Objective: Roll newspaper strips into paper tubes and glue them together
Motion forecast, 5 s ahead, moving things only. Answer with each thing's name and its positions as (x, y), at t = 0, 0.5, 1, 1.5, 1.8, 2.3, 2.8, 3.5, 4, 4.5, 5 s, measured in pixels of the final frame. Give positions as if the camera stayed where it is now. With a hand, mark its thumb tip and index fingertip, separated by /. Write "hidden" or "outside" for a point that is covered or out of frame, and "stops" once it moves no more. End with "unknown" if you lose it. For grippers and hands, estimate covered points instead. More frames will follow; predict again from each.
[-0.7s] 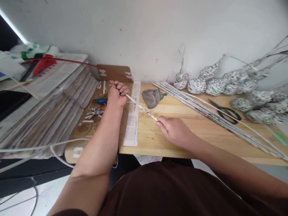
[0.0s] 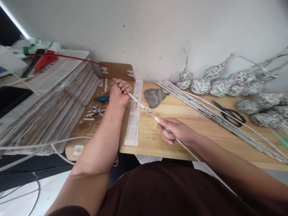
rolled newspaper tube: (179, 142) (153, 115) (176, 141) (174, 140) (173, 139) (172, 139) (169, 139) (169, 137) (171, 132) (166, 137) (165, 133)
left hand: (115, 75)/(117, 84) (114, 75)/(118, 84) (118, 74)/(121, 83) (119, 75)/(121, 83) (118, 75)/(122, 84) (116, 77)/(122, 84) (116, 78)/(122, 85) (117, 78)/(124, 85) (119, 78)/(123, 85) (122, 78)/(125, 85) (122, 75)/(125, 85)
right hand: (159, 120)/(162, 130) (155, 120)/(156, 123) (151, 119)/(152, 124) (149, 115)/(148, 124) (149, 115)/(149, 124) (147, 112)/(145, 121) (145, 110)/(145, 118) (142, 107)/(142, 115) (141, 103)/(140, 111) (137, 104)/(141, 112) (138, 98)/(139, 106)

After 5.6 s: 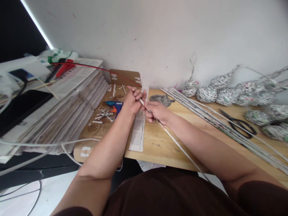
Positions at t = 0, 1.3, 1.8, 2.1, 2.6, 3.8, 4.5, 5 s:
rolled newspaper tube: (173, 140) (173, 135) (175, 136) (175, 135) (172, 135) (174, 133) stops
left hand: (130, 83)/(134, 91) (136, 85)/(140, 89) (137, 84)/(141, 88) (140, 86)/(143, 85) (146, 85)/(148, 86) (148, 89)/(149, 89) (149, 90)/(150, 91) (150, 90)/(151, 90)
right hand: (143, 103)/(144, 110) (143, 101)/(146, 107) (145, 97)/(146, 105) (146, 98)/(149, 104) (145, 92)/(145, 100) (149, 95)/(151, 103) (147, 99)/(150, 105) (147, 99)/(151, 106)

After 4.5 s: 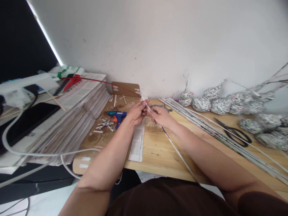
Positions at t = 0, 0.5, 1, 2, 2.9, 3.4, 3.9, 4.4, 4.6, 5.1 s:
rolled newspaper tube: (172, 143) (172, 142) (189, 154) (177, 182) (178, 185) (180, 188) (180, 184) (180, 182) (177, 181) (178, 188)
left hand: (148, 101)/(149, 102) (148, 101)/(149, 101) (151, 109)/(153, 108) (145, 145)/(148, 143) (147, 147)/(148, 144) (146, 148)/(147, 146) (145, 147)/(145, 148) (143, 148)/(142, 147) (140, 148)/(140, 147) (135, 148)/(136, 147)
right hand: (146, 109)/(149, 115) (146, 110)/(150, 115) (152, 122)/(156, 126) (149, 148)/(152, 162) (149, 151)/(156, 159) (147, 151)/(151, 161) (147, 152)/(149, 159) (146, 151)/(151, 161) (144, 152)/(149, 161) (138, 158)/(142, 163)

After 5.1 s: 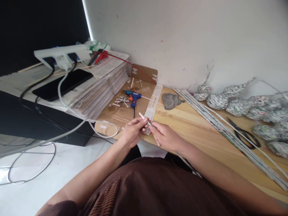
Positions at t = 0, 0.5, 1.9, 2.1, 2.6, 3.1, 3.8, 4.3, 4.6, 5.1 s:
rolled newspaper tube: (178, 155) (179, 153) (175, 151) (176, 148) (176, 152) (175, 150) (175, 148) (173, 149) (173, 149) (168, 148)
left hand: (149, 120)/(148, 121) (149, 120)/(149, 120) (149, 118)/(148, 117) (148, 119)/(148, 119) (146, 119)/(146, 118) (145, 119)/(145, 118) stops
right hand: (150, 127)/(151, 133) (150, 126)/(151, 133) (154, 128)/(156, 129) (154, 126)/(155, 135) (152, 125)/(156, 135) (150, 124)/(150, 133) (150, 123)/(149, 131) (148, 121)/(149, 131) (147, 121)/(149, 132) (142, 119)/(147, 116)

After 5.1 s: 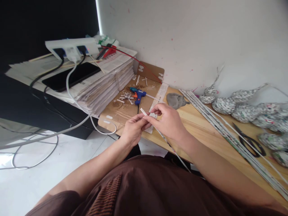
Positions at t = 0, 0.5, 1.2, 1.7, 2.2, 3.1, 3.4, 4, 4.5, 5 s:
rolled newspaper tube: (171, 148) (165, 146) (159, 144) (159, 145) (156, 144) (150, 140) (146, 139) (146, 138) (149, 137) (154, 138)
blue hot glue gun: (140, 94) (140, 94) (140, 94) (140, 94) (140, 94) (139, 93) (141, 93) (139, 88) (158, 108) (162, 112)
left hand: (150, 117)/(148, 115) (148, 119)/(146, 116) (142, 116)/(140, 115) (136, 114)/(137, 113) (136, 115)/(136, 115) (130, 113)/(129, 114) (125, 113)/(125, 111) (126, 110)/(126, 109) (133, 108)/(133, 107) (138, 105)/(137, 104)
right hand: (147, 117)/(152, 114) (144, 113)/(146, 115) (139, 110)/(142, 113) (140, 125)/(144, 127) (133, 112)/(136, 113) (133, 95)/(140, 102) (138, 96)/(138, 98) (131, 98)/(134, 96) (147, 117)/(147, 115) (153, 121)/(154, 120)

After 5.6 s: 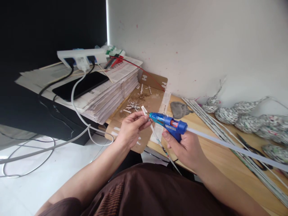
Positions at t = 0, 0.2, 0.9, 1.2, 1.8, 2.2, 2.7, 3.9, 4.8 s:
rolled newspaper tube: (166, 152) (166, 152) (165, 152) (165, 152) (165, 152) (165, 152) (161, 153) (155, 152) (179, 159)
blue hot glue gun: (171, 124) (170, 124) (170, 125) (170, 125) (169, 125) (168, 125) (168, 108) hidden (150, 104)
left hand: (149, 117)/(147, 115) (148, 117)/(147, 115) (148, 117)/(147, 115) (148, 117)/(147, 115) (148, 117)/(146, 115) (147, 117)/(145, 115) (143, 119)/(141, 116) (136, 121)/(135, 119) (155, 124)/(151, 123)
right hand: (164, 134)/(167, 138) (164, 135)/(166, 138) (164, 134)/(164, 134) (164, 135)/(163, 133) (164, 135)/(164, 132) (163, 134)/(164, 134) (162, 114)/(159, 120) unknown

